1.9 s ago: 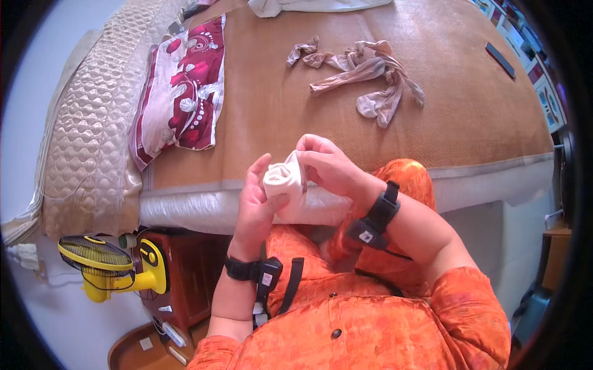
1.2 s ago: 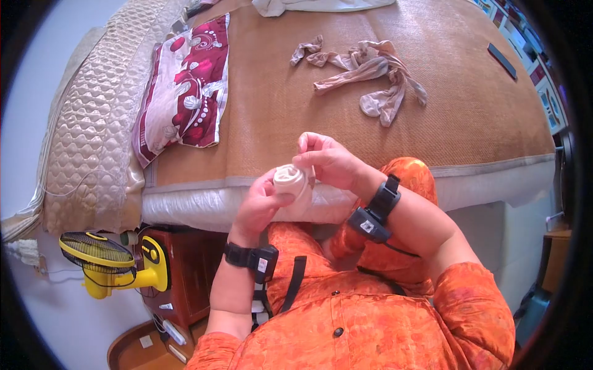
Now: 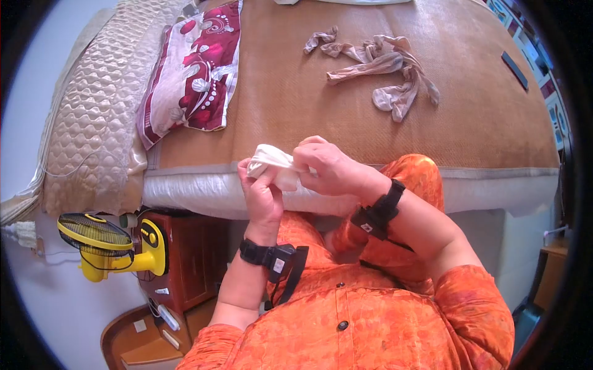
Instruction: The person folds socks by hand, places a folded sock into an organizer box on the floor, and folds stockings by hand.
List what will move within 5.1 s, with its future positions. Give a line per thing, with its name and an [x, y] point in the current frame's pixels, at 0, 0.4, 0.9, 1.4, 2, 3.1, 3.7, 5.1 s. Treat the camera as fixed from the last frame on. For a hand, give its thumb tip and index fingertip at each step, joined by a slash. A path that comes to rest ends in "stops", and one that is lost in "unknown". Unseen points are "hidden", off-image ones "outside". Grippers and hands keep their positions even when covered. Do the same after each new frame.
white folded sock bundle: [272, 165] [270, 163] [265, 151] [297, 159] [306, 163] [285, 160] [284, 149] [296, 154]
left hand: [269, 164]/[255, 159] [260, 161]/[254, 152] [259, 154]/[250, 141] [282, 160]/[281, 158] [292, 184]/[294, 188] [272, 154]/[281, 148] [291, 153]/[276, 138] [301, 153]/[290, 146]
right hand: [303, 173]/[306, 168] [296, 176]/[305, 170] [307, 161]/[305, 149] [297, 159]/[294, 148] [310, 147]/[313, 142] [301, 153]/[295, 147] [305, 155]/[307, 144] [305, 150]/[308, 158]

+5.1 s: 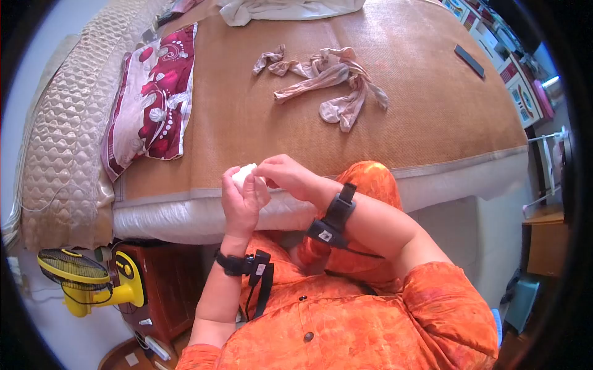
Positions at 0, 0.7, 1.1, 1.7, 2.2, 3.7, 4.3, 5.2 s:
white folded sock bundle: [246, 177] [249, 186] [235, 185] [240, 182] [236, 183] [242, 201] [251, 199] [244, 185]
left hand: [249, 175]/[240, 169] [234, 175]/[240, 170] [220, 177]/[225, 173] [235, 176]/[232, 170] [217, 172]/[223, 165] [245, 209]/[247, 197] [263, 213]/[267, 205] [249, 193]/[248, 187]
right hand: [253, 172]/[257, 179] [250, 167]/[258, 176] [252, 191]/[255, 184] [261, 185]/[258, 182] [258, 182]/[253, 178] [247, 203]/[249, 201] [250, 182]/[253, 188] [248, 170]/[238, 173]

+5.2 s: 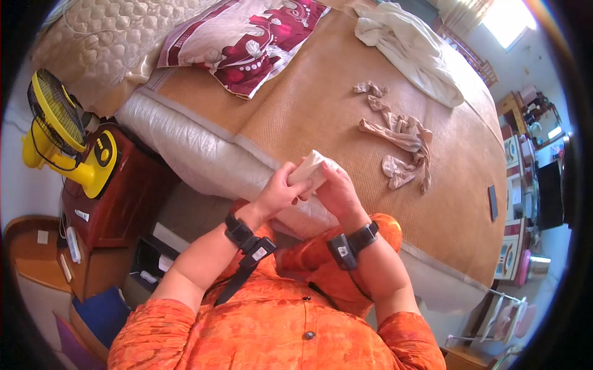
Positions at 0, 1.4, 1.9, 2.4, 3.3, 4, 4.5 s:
white folded sock bundle: [309, 172] [170, 284] [169, 280] hidden hidden hidden hidden
bunch of beige stockings: [409, 145] [409, 145] [409, 145] [409, 145] [389, 120] [347, 127] [347, 127]
sheer beige stocking with gray-marked toe: [389, 135] [389, 135] [389, 135] [389, 135] [353, 127] [336, 166] [336, 166]
left hand: [311, 181]/[306, 175] [176, 291]/[177, 290] [176, 289]/[176, 286] [174, 233]/[176, 230] [266, 224]/[270, 218] [263, 182]/[269, 175] [205, 95]/[218, 88]
right hand: [326, 164]/[313, 159] [330, 166]/[325, 167] [324, 170]/[321, 168] [369, 147]/[368, 143] [358, 92]/[379, 83] [408, 157]/[407, 140] [407, 295]/[397, 283]

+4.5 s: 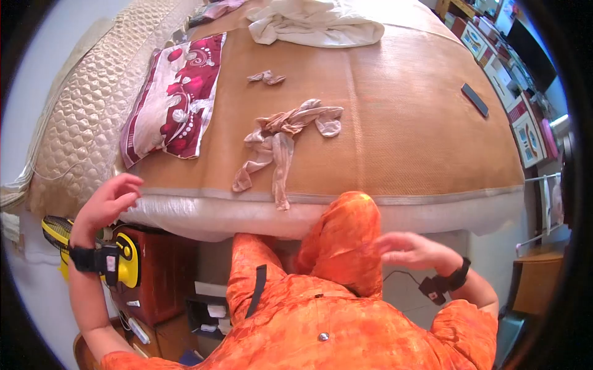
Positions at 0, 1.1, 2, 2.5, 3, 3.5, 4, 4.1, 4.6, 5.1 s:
bunch of beige stockings: [285, 127] [285, 127] [294, 125] [270, 135] [254, 149] stops
crumpled beige stocking: [266, 78] [266, 78] [272, 115] [248, 113] hidden hidden hidden hidden hidden hidden
sheer beige stocking with gray-marked toe: [282, 169] [282, 169] [282, 169] [282, 169] [284, 170] [285, 201] [278, 208] [276, 203] [273, 197] [279, 197]
left hand: [135, 197]/[141, 186] [233, 63]/[231, 64] [274, 119]/[272, 117] [248, 127]/[246, 123] [283, 198]/[275, 193] [282, 241]/[276, 238] [267, 193]/[265, 189] [261, 187]/[260, 189] [255, 177]/[257, 178] [277, 209]/[277, 203]
right hand: [385, 257]/[375, 247] [346, 281]/[344, 278] [371, 300]/[370, 301] [391, 259]/[396, 261] [293, 165]/[292, 169] [290, 176]/[287, 172] [279, 181]/[277, 184] [278, 182]/[277, 185] [280, 176]/[271, 181] [289, 170]/[278, 174]

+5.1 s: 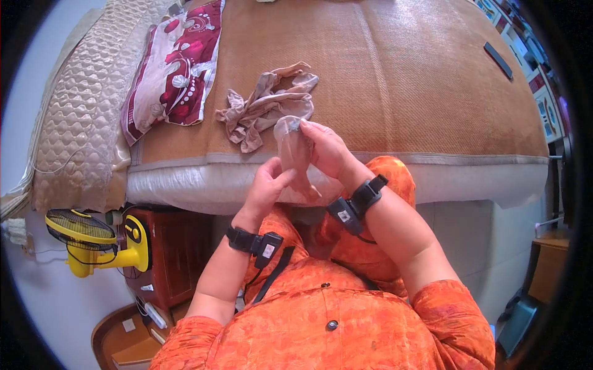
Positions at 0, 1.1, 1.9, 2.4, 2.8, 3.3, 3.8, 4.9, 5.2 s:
sheer beige stocking with gray-marked toe: [295, 155] [296, 143] [301, 139] [287, 142] [283, 146] [303, 142] [299, 151] stops
sheer beige stocking: hidden hidden hidden hidden hidden hidden hidden [216, 81] [203, 105]
left hand: [293, 169]/[293, 162] [259, 168]/[263, 163] [281, 172]/[280, 164] [243, 161]/[241, 160] [242, 170]/[236, 171] [267, 165]/[267, 163] [262, 166]/[263, 162] [190, 85]/[189, 80] [180, 114]/[183, 107]
right hand: [305, 121]/[292, 126] [331, 108]/[315, 108] [327, 112]/[313, 115] [332, 109]/[320, 110] [330, 109]/[320, 110] [335, 114]/[333, 109] [333, 125]/[329, 115] [323, 125]/[321, 116] [338, 125]/[344, 119]

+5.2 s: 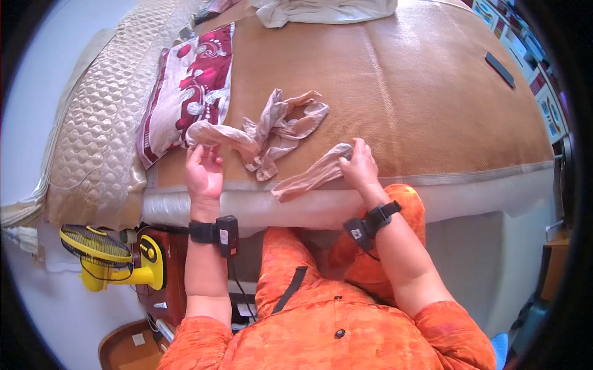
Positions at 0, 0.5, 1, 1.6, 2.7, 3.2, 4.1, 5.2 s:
bunch of beige stockings: [281, 129] [281, 129] [281, 129] [281, 129] [281, 129] [281, 129] [281, 129] [285, 116]
sheer beige stocking with gray-marked toe: [312, 175] [325, 145] [325, 145] [325, 145] [325, 145] [324, 150] [323, 160] [344, 139]
sheer beige stocking: [221, 136] [274, 177] [310, 183] [309, 186] [306, 218] [312, 163] [321, 153] [343, 135]
left hand: [199, 145]/[201, 138] [259, 173]/[262, 167] [306, 181]/[310, 175] [316, 193]/[316, 185] [286, 263]/[289, 257] [294, 195]/[292, 185] [295, 183]/[293, 176] [298, 111]/[296, 108]
right hand: [349, 153]/[355, 146] [312, 165]/[311, 151] [316, 160]/[309, 164] [315, 160]/[310, 160] [325, 179]/[327, 184] [330, 123]/[332, 121] [355, 119]/[356, 123] [308, 155]/[311, 148]

